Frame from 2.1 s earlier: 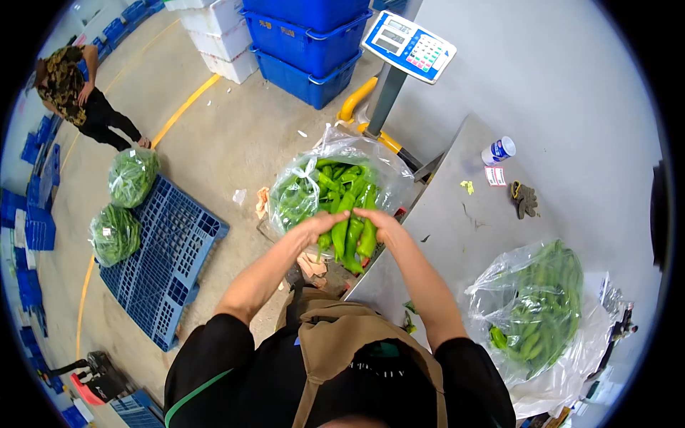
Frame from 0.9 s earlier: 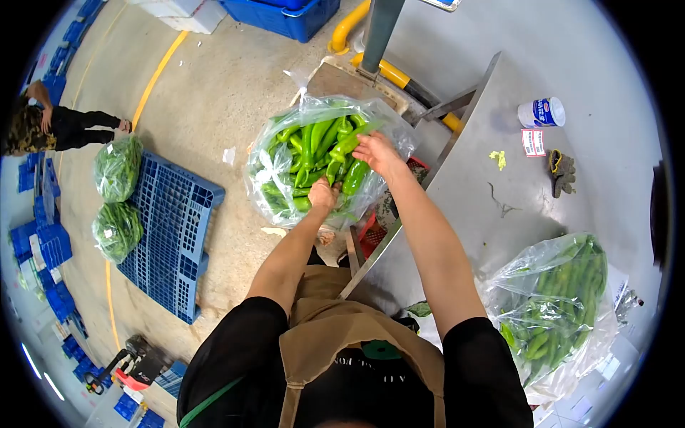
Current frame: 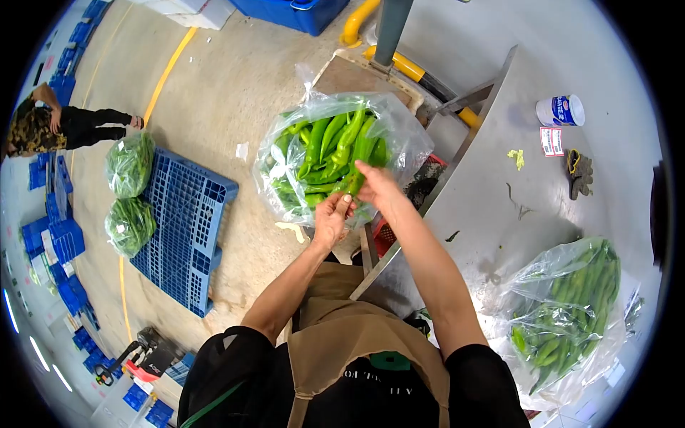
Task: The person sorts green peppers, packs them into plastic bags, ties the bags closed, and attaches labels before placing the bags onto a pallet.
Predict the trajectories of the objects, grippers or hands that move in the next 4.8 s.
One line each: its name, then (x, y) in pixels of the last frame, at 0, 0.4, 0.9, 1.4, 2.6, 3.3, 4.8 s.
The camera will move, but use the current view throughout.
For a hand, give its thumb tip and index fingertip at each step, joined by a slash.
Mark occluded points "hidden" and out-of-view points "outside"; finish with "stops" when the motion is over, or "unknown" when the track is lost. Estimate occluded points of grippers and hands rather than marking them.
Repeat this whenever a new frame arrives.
large clear sack of green peppers: (564, 310) (564, 310) (564, 310) (564, 310) (571, 327) (569, 304) (563, 307)
long green pepper: (359, 163) (368, 159) (350, 164) (347, 171) hidden hidden hidden
handful of green peppers: hidden hidden hidden hidden hidden (550, 323) (494, 358)
left hand: (349, 196)/(354, 200) (347, 211)/(351, 210) (323, 218)/(326, 202) (309, 241)/(319, 235) (590, 307)/(596, 290) (557, 300)/(557, 280) (487, 363)/(488, 362)
right hand: (357, 167)/(359, 170) (366, 196)/(356, 180) (363, 214)/(337, 185) (319, 213)/(321, 210) (568, 361)/(578, 364) (560, 341)/(573, 335) (486, 365)/(511, 346)

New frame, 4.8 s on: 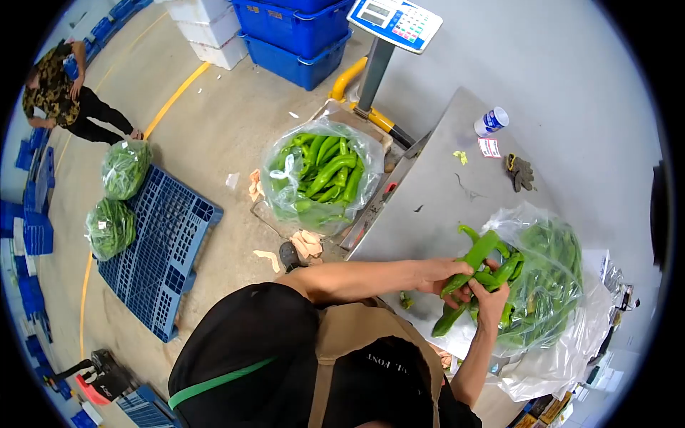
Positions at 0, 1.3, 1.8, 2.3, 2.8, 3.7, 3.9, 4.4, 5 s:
handful of green peppers: (477, 276) (329, 185) (325, 189) hidden hidden hidden hidden hidden hidden
handful of green peppers: hidden hidden hidden (431, 301) (436, 307) (487, 301) (484, 304) (509, 280) (347, 194)
green pepper: hidden hidden hidden hidden hidden (508, 254) (505, 251) (439, 204) (292, 201)
left hand: (472, 271)/(473, 279) (305, 206)/(295, 213) (300, 232)/(300, 233) (310, 228)/(314, 220) (413, 272)/(436, 276) (489, 253)/(495, 250) (491, 244)/(494, 240) (427, 217)/(430, 200) (286, 216)/(278, 204)
right hand: (472, 282)/(487, 263) (340, 163)/(348, 161) (319, 193)/(318, 197) (432, 260)/(436, 250) (423, 337)/(437, 319) (474, 321)/(482, 317) (471, 327)/(485, 312) (479, 303)/(491, 282) (363, 228)/(364, 208)

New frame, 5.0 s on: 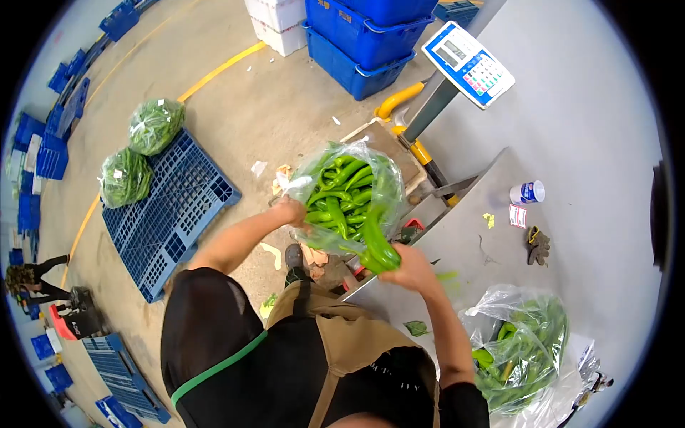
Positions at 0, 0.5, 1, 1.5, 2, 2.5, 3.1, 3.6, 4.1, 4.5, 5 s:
handful of green peppers: (378, 241) (322, 195) hidden hidden hidden hidden hidden hidden hidden hidden hidden
green pepper: hidden hidden hidden hidden hidden (513, 331) (324, 222) hidden hidden hidden hidden
large green pepper: hidden hidden hidden hidden hidden hidden hidden (349, 204) (366, 206) (377, 209) (392, 213)
left hand: (307, 231)/(302, 215) (290, 241)/(278, 239) (378, 268)/(385, 261) (490, 332)/(498, 324) (508, 334)/(508, 327) (500, 334)/(501, 331) (346, 230)/(341, 217) (317, 212)/(314, 199) (321, 210)/(319, 199) (319, 214)/(316, 206) (329, 213)/(324, 204)
right hand: (383, 275)/(388, 255) (339, 202)/(336, 185) (480, 304)/(485, 298) (511, 338)/(517, 337) (498, 329)/(526, 334) (500, 333)/(515, 333) (480, 314)/(484, 319) (372, 205)/(372, 194) (391, 214)/(392, 206) (401, 226)/(383, 230) (399, 245)/(372, 254)

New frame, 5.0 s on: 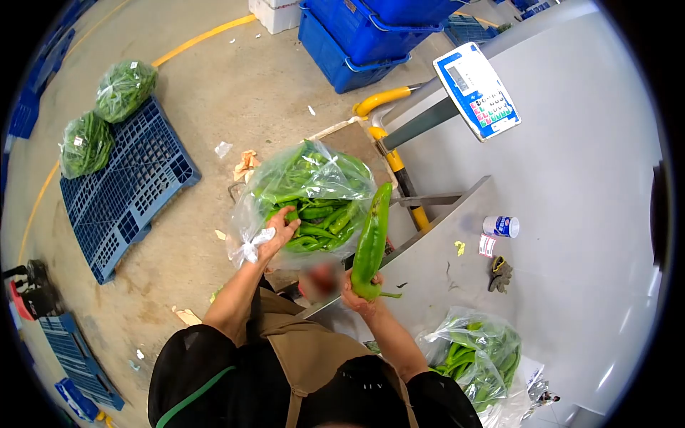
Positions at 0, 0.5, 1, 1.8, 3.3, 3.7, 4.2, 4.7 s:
clear bag of green peppers with knotted handles: (308, 201) (310, 201) (316, 204) (316, 204) (316, 204) (316, 204) (320, 205) (324, 200)
large green pepper: (371, 242) (379, 258) (400, 304) (426, 362) hidden hidden hidden hidden
left hand: (297, 221)/(292, 209) (312, 239)/(309, 224) (414, 292)/(434, 250) (471, 351)/(472, 340) (281, 213)/(262, 193) (353, 253)/(350, 240) (367, 243)/(351, 220) (375, 241)/(361, 224)
right hand: (375, 277)/(345, 284) (385, 294)/(356, 309) (393, 335)/(359, 343) (400, 364)/(379, 366) (421, 341)/(425, 334) (418, 321)/(424, 314) (409, 308)/(413, 301) (417, 307)/(420, 300)

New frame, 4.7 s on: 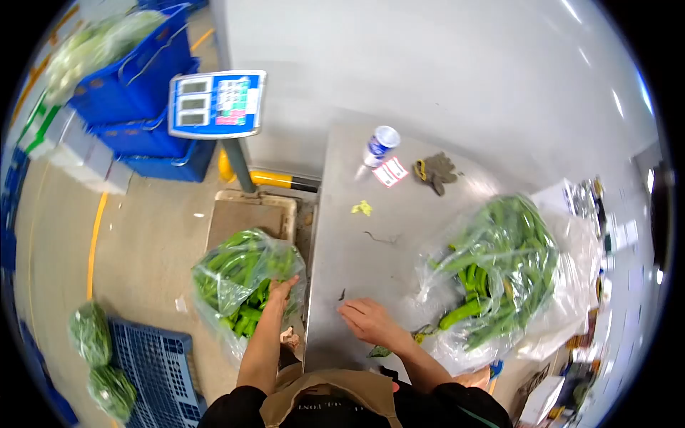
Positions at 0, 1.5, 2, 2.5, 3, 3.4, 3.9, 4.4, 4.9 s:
clear bag of green peppers with knotted handles: (246, 284) (245, 289) (245, 289) (245, 289) (245, 289) (245, 289) (242, 300) (239, 296) (223, 303)
handful of green peppers: hidden (467, 272) (472, 274) (486, 307) (451, 322) (319, 344) (253, 307) (254, 287) hidden
long green pepper: hidden hidden (457, 246) (449, 312) (285, 350) (251, 310) hidden hidden hidden
left hand: (299, 278)/(282, 273) (449, 308)/(457, 296) (448, 249)/(454, 236) (452, 311)/(450, 308) (279, 348)/(290, 345) (244, 288)/(241, 290) (199, 262)/(207, 262) (231, 335)/(217, 317) (197, 364)/(198, 367)
right hand: (349, 318)/(344, 311) (462, 284)/(478, 270) (471, 288)/(474, 283) (482, 339)/(484, 321) (473, 360)/(469, 331) (358, 368)/(341, 342) (247, 301)/(246, 301) (252, 259)/(268, 252) (264, 232)/(269, 231)

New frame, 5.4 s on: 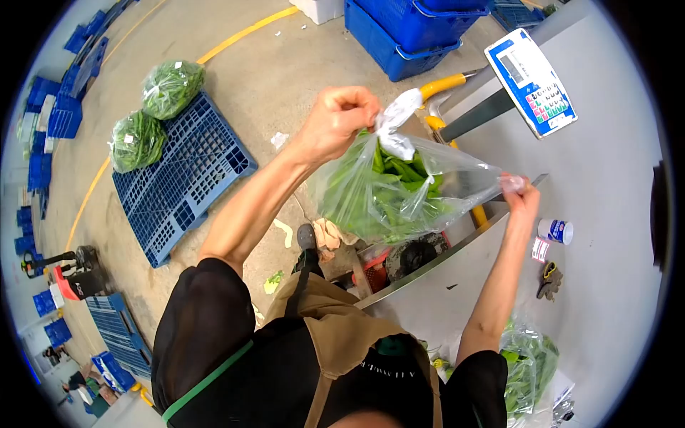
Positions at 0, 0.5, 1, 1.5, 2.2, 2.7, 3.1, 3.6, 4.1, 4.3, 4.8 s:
clear bag of green peppers with knotted handles: (387, 187) (406, 172) (428, 179) (409, 173) stops
pair of long green peppers: hidden hidden hidden hidden hidden hidden (417, 160) (536, 307) (475, 340) (466, 338) (458, 330)
handful of green peppers: hidden hidden hidden hidden hidden hidden (447, 167) (555, 313) (483, 340) stops
left hand: (374, 115)/(372, 116) (400, 100)/(406, 90) (428, 163)/(437, 145) (377, 186)/(370, 185) (375, 188)/(388, 166) (375, 173)/(387, 162) (370, 162)/(381, 145) (472, 287)/(498, 261) (453, 330)/(478, 309) (455, 320)/(472, 296) (402, 173)/(399, 167)
right hand: (521, 175)/(521, 174) (505, 173)/(505, 171) (500, 198)/(506, 183) (426, 177)/(430, 167) (417, 194)/(418, 168) (408, 192)/(414, 174) (442, 167)/(457, 155) (554, 322)/(567, 292) (499, 328)/(511, 320) (514, 326)/(525, 317) (450, 287)/(459, 270)

